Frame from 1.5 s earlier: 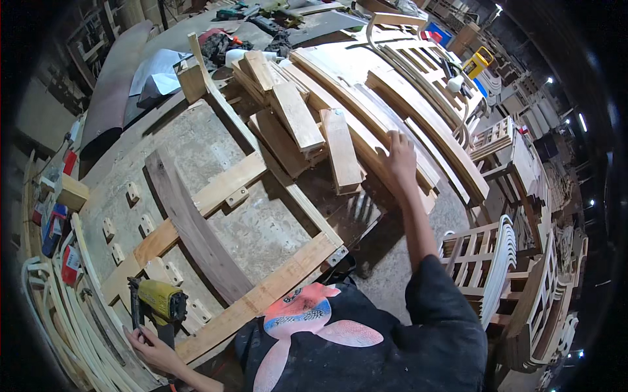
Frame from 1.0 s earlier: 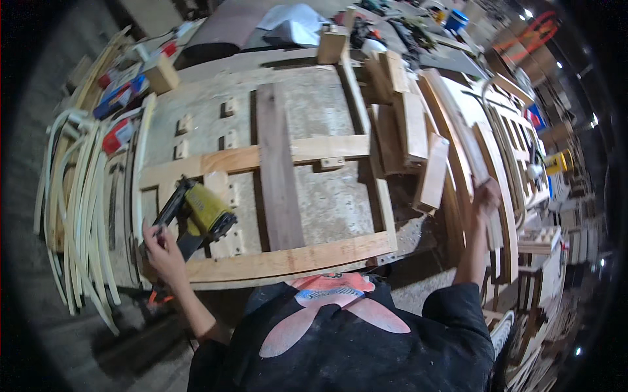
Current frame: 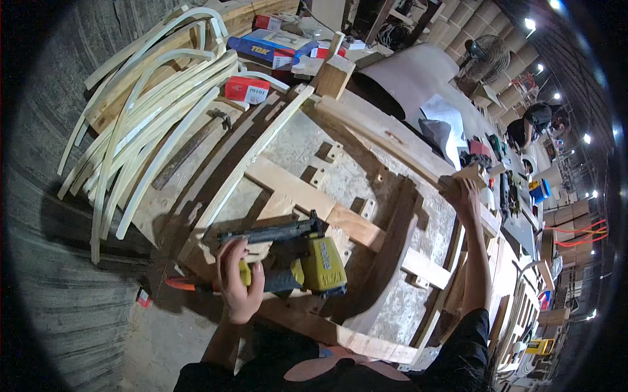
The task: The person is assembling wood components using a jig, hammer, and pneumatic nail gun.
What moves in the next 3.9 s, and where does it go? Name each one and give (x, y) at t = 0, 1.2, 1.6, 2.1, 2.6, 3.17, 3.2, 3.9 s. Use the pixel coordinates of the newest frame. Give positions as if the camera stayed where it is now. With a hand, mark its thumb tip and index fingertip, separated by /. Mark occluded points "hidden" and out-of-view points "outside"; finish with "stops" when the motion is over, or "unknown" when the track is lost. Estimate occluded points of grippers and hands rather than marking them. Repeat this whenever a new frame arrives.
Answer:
long curved wooden rail: (402, 149) (384, 151) (387, 153) (387, 154) (383, 155) (392, 156) (395, 156) (387, 149)
left hand: (255, 265)/(243, 240) (243, 261)/(228, 241) (238, 259)/(225, 238) (233, 260)/(221, 238) (226, 259)/(213, 237) (239, 260)/(232, 241) (246, 259)/(239, 242) (297, 293)/(290, 252)
right hand: (443, 194)/(456, 181) (426, 189)/(432, 174) (420, 183)/(430, 169) (428, 173)/(428, 169) (418, 170)/(420, 166) (421, 174)/(424, 169) (425, 177)/(429, 172) (375, 145)/(385, 144)

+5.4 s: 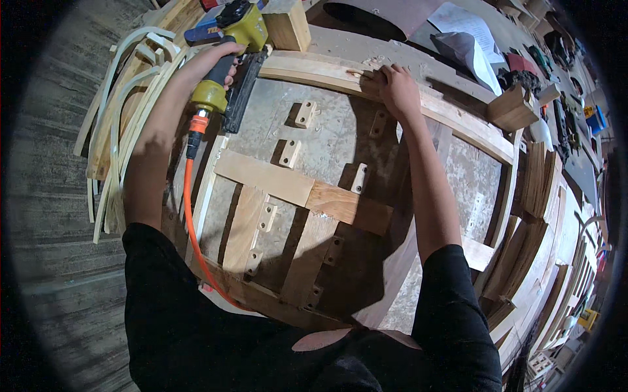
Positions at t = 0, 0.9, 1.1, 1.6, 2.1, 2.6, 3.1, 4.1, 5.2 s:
yellow pneumatic nail gun: (233, 59) (222, 59) (224, 61) (221, 62) (221, 66) (245, 81) (499, 122) (508, 129) (510, 137)
long curved wooden rail: (394, 91) (394, 92) (395, 92) (394, 91) (392, 89) (404, 83) stops
left hand: (245, 48)/(235, 61) (227, 45)/(224, 61) (231, 47)/(227, 65) (228, 48)/(225, 64) (230, 53)/(223, 70) (246, 58)/(250, 83) (537, 126)/(516, 126) (540, 135)/(523, 132) (544, 145)/(528, 143)
right hand: (380, 77)/(382, 74) (377, 75)/(379, 69) (379, 75)/(381, 69) (378, 75)/(381, 69) (377, 74)/(379, 68) (364, 155)/(369, 150) (474, 361)/(468, 362) (504, 360)/(500, 353) (504, 357)/(499, 350)

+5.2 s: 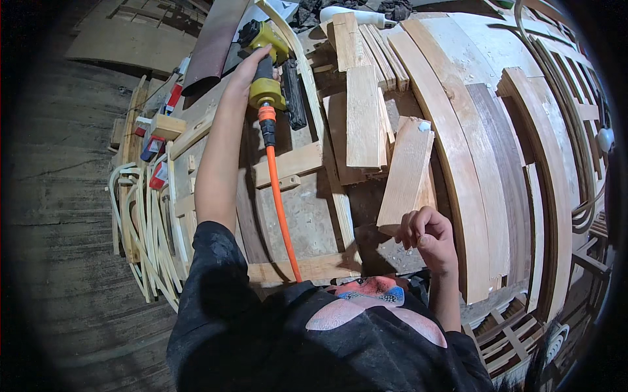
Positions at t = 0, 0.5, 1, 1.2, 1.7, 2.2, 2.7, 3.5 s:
yellow pneumatic nail gun: (272, 67) (277, 68) (257, 145) (275, 207) (275, 218) (259, 227) stops
short flat wooden slat: (405, 172) (405, 172) (405, 172) (405, 172) (420, 163) (451, 166) (188, 233) (226, 210)
short flat wooden slat: (408, 178) (408, 178) (408, 178) (408, 178) (414, 168) (435, 167) (195, 227) (192, 167)
left hand: (272, 45)/(275, 56) (278, 44)/(280, 58) (271, 158)/(259, 146) (275, 227)/(265, 201) (294, 275)/(283, 255) (226, 279)/(220, 266) (212, 264)/(205, 233) (199, 170)/(192, 168)
right hand: (418, 241)/(418, 236) (416, 239)/(417, 236) (471, 228)/(457, 243) (410, 192)/(441, 167) (409, 155)/(441, 124) (439, 163)/(490, 142) (186, 250)/(189, 201) (217, 207)/(226, 180)

